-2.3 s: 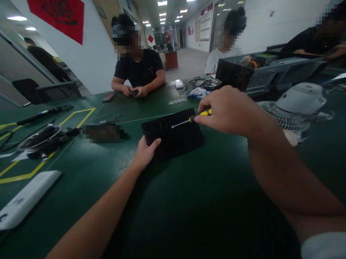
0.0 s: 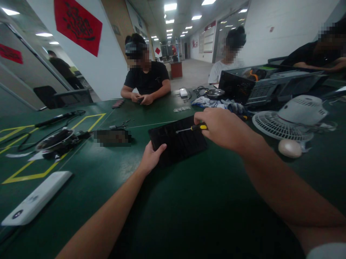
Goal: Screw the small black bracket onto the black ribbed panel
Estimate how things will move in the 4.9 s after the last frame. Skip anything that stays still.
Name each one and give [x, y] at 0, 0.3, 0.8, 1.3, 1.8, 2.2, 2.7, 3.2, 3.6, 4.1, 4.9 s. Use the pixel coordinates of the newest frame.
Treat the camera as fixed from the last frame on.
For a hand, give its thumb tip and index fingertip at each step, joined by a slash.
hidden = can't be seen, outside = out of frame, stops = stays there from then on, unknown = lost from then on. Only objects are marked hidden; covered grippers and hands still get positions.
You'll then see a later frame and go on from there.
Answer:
right hand: [204, 128]/[197, 127] [204, 127]/[197, 127] [206, 126]/[199, 124] [204, 127]/[196, 124] [202, 127]/[206, 126] [205, 125]/[201, 122] [202, 126]/[197, 123] [199, 125]/[203, 128] [208, 129]/[206, 124] [198, 124]/[202, 123] [202, 130]/[197, 127]

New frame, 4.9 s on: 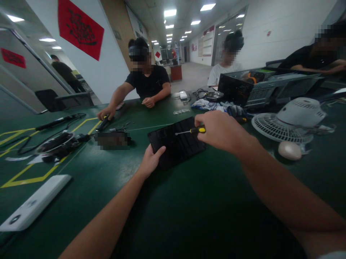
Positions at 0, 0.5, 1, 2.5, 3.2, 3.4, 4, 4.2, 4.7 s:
yellow and black screwdriver: [194, 130] [197, 131] [196, 127] [198, 126] [197, 129] [196, 130] [196, 131] [194, 130] [206, 127]
right hand: [201, 132]/[196, 129] [202, 132]/[202, 125] [200, 127]/[201, 125] [202, 127]/[201, 125] [199, 128]/[202, 129] [198, 129]/[202, 130] [197, 130]/[200, 130] [195, 130]/[196, 129] [210, 128]/[209, 125]

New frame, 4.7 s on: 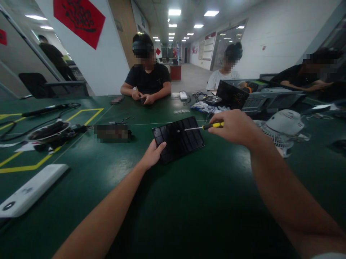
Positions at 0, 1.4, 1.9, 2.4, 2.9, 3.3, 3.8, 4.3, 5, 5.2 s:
yellow and black screwdriver: [207, 127] [200, 126] [199, 125] [199, 126] [200, 130] [203, 125] stops
left hand: [167, 141]/[166, 137] [169, 143]/[166, 144] stops
right hand: [211, 127]/[210, 125] [206, 124]/[199, 124] [205, 125]/[198, 125] [203, 126]/[198, 125] [203, 128]/[205, 130] [210, 126]/[208, 123] [206, 125]/[202, 122] [204, 126]/[202, 123] [210, 126]/[207, 121] [209, 125]/[206, 122]

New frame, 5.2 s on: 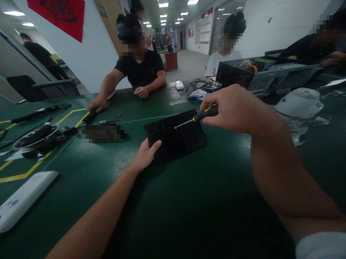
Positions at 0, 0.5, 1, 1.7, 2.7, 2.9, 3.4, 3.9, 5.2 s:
right hand: [206, 118]/[202, 114] [202, 119]/[199, 115] [202, 120]/[200, 117] [201, 120]/[205, 119] [207, 120]/[200, 116] [207, 119]/[200, 116] [202, 120]/[207, 119] [206, 119]/[206, 115] [199, 117]/[206, 120]

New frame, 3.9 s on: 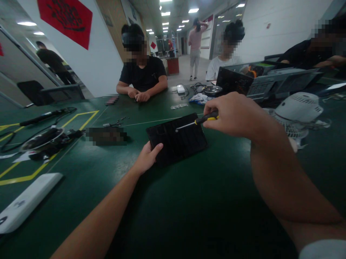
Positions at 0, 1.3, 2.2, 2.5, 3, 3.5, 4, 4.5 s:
yellow and black screwdriver: [200, 121] [197, 126] [197, 119] [196, 119] [198, 122] [206, 102] [207, 128] [197, 123]
right hand: [207, 123]/[207, 118] [199, 120]/[206, 123] [207, 117]/[199, 115] [205, 116]/[197, 116] [203, 121]/[205, 119] [210, 109]/[212, 101] [213, 131]/[209, 125] [203, 124]/[196, 121]

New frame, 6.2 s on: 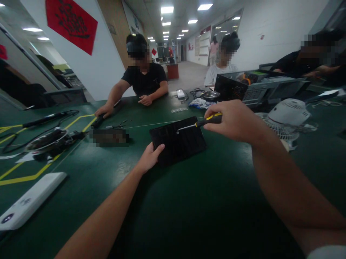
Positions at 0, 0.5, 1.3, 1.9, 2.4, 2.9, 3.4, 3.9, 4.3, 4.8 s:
black ribbed panel: [178, 142] [178, 141] [178, 142] [178, 141] [179, 141] [178, 140] [178, 140] [187, 133] [191, 121] [206, 123]
yellow and black screwdriver: [200, 123] [197, 126] [196, 125] [195, 124] [198, 130] [218, 123] [231, 119] stops
left hand: [166, 145]/[164, 145] [167, 145]/[163, 145] [167, 144]/[164, 145] [167, 145]/[164, 146] [167, 145]/[164, 145] [166, 144]/[165, 141] [166, 143]/[165, 141] [176, 153]/[175, 149] stops
right hand: [207, 125]/[206, 122] [201, 127]/[199, 123] [203, 124]/[196, 125] [202, 124]/[194, 126] [201, 128]/[198, 126] unknown

